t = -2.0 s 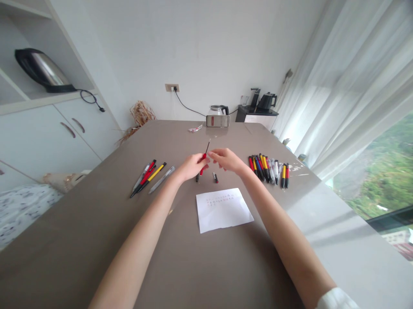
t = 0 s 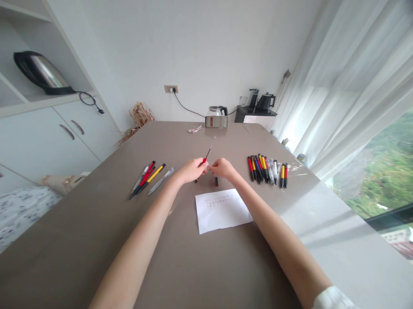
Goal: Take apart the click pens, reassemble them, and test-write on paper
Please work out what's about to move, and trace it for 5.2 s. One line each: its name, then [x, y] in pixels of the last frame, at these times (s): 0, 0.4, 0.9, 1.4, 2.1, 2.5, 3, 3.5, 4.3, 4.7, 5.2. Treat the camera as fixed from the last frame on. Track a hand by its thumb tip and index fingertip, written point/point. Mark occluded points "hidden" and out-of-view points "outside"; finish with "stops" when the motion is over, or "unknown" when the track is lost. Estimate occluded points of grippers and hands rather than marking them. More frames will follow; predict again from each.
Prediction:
black pen grip and tip section: [196, 181] [196, 181] [196, 181] [196, 181] [196, 181] [196, 181] [197, 175] [199, 175] [203, 173] [218, 153] [218, 146]
left hand: [209, 164]/[209, 169] [209, 165]/[208, 170] [210, 168]/[208, 174] [211, 168]/[208, 174] [208, 164]/[207, 169] [203, 163]/[201, 168] [201, 163]/[198, 168] [201, 163]/[198, 169] [202, 164]/[199, 170] [205, 167]/[202, 173] [205, 168]/[202, 174]
right hand: [212, 169]/[214, 174] [218, 158]/[216, 157] [222, 145]/[221, 144] [217, 149]/[216, 149] [210, 158]/[212, 152] [205, 170]/[210, 168] [193, 181]/[197, 174] [195, 178]/[200, 173] [206, 176]/[206, 175] [217, 156]/[219, 154] [219, 149]/[221, 148]

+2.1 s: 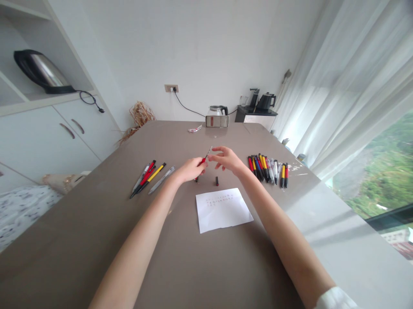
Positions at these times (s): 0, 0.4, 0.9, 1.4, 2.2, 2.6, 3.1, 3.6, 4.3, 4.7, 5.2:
black pen grip and tip section: [196, 179] [196, 179] [198, 174] [200, 175] [203, 173] [219, 153] [219, 146] [213, 151] [210, 157] [210, 155] [211, 159]
left hand: [208, 164]/[207, 169] [203, 162]/[201, 168] [201, 162]/[199, 168] [201, 162]/[198, 168] [202, 163]/[199, 169] [205, 167]/[202, 172] [206, 167]/[202, 173] [206, 165]/[204, 170] [208, 161]/[207, 158] [207, 160]/[204, 165] [209, 162]/[206, 160]
right hand: [210, 157]/[212, 152] [205, 169]/[210, 168] [194, 180]/[198, 173] [196, 178]/[200, 173] [206, 176]/[206, 175] [218, 155]/[219, 154] [219, 149]/[222, 147] [213, 153]/[215, 150] [214, 152]/[216, 157] [214, 150]/[214, 157] [215, 152]/[217, 162]

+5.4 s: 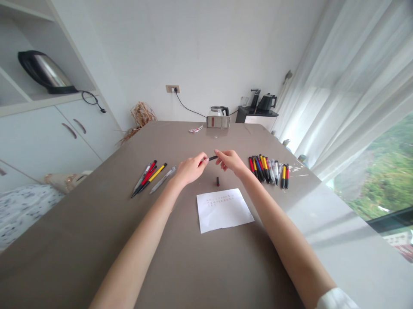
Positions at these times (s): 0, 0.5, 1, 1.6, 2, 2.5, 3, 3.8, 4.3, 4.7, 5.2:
black pen grip and tip section: [213, 158] [212, 158] [211, 158] [213, 160] [212, 160] [214, 161] [213, 158] [215, 160] [212, 160] [206, 151] [193, 144]
left hand: [209, 161]/[207, 162] [210, 162]/[206, 161] [206, 159]/[204, 165] [210, 164]/[208, 164] [207, 161]/[204, 168] [210, 165]/[210, 162] [210, 163]/[213, 163] [209, 164]/[211, 161] [205, 165]/[204, 162] [203, 160]/[202, 157] [198, 153]/[196, 147]
right hand: [216, 151]/[217, 160] [217, 154]/[219, 161] [215, 159]/[215, 158] [216, 155]/[221, 165] [214, 159]/[217, 162] [215, 156]/[224, 162] [215, 151]/[220, 163] [217, 156]/[223, 162] [216, 153]/[221, 169] [213, 182]/[224, 183] [220, 178]/[221, 180]

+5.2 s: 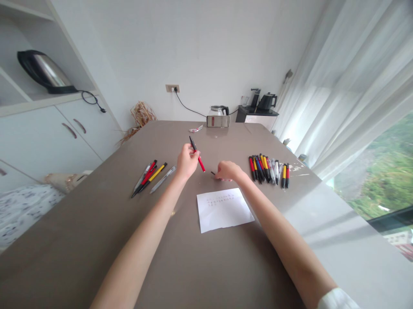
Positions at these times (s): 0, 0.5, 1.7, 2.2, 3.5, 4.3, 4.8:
red pen barrel: [200, 162] [203, 160] [204, 157] [204, 153] [207, 149] [212, 150] [242, 148]
black pen grip and tip section: [193, 143] [188, 146] [184, 148] [182, 147] [188, 148] [195, 153] [222, 144]
black pen clicker cap with clip: [214, 174] [214, 167] [214, 162] [214, 156] [220, 150] [227, 146] [256, 149]
left hand: [198, 152]/[196, 147] [197, 152]/[194, 149] [197, 153]/[192, 148] [196, 150]/[192, 148] [201, 151]/[196, 147] [205, 152]/[207, 151] [246, 200]/[242, 186]
right hand: [220, 178]/[221, 180] [211, 171]/[210, 170] [215, 164]/[210, 163] [216, 159]/[213, 154] [223, 150]/[222, 149] [215, 144]/[215, 150] [231, 140]/[227, 144]

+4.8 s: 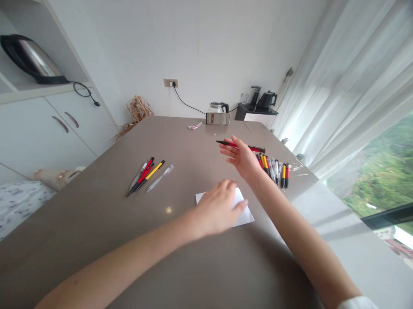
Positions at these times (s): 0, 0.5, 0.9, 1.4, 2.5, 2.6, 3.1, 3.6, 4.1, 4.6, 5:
red pen barrel: [243, 147] [252, 181] [240, 188] stops
black pen grip and tip section: [223, 142] [231, 183] [225, 197] stops
black pen clicker cap with clip: [259, 149] [270, 180] [252, 178] stops
left hand: [247, 201]/[242, 186] [248, 274]/[232, 222] [248, 275]/[235, 225] [247, 274]/[239, 227] unknown
right hand: [232, 139]/[228, 142] [218, 185]/[223, 184] [219, 195]/[225, 200] stops

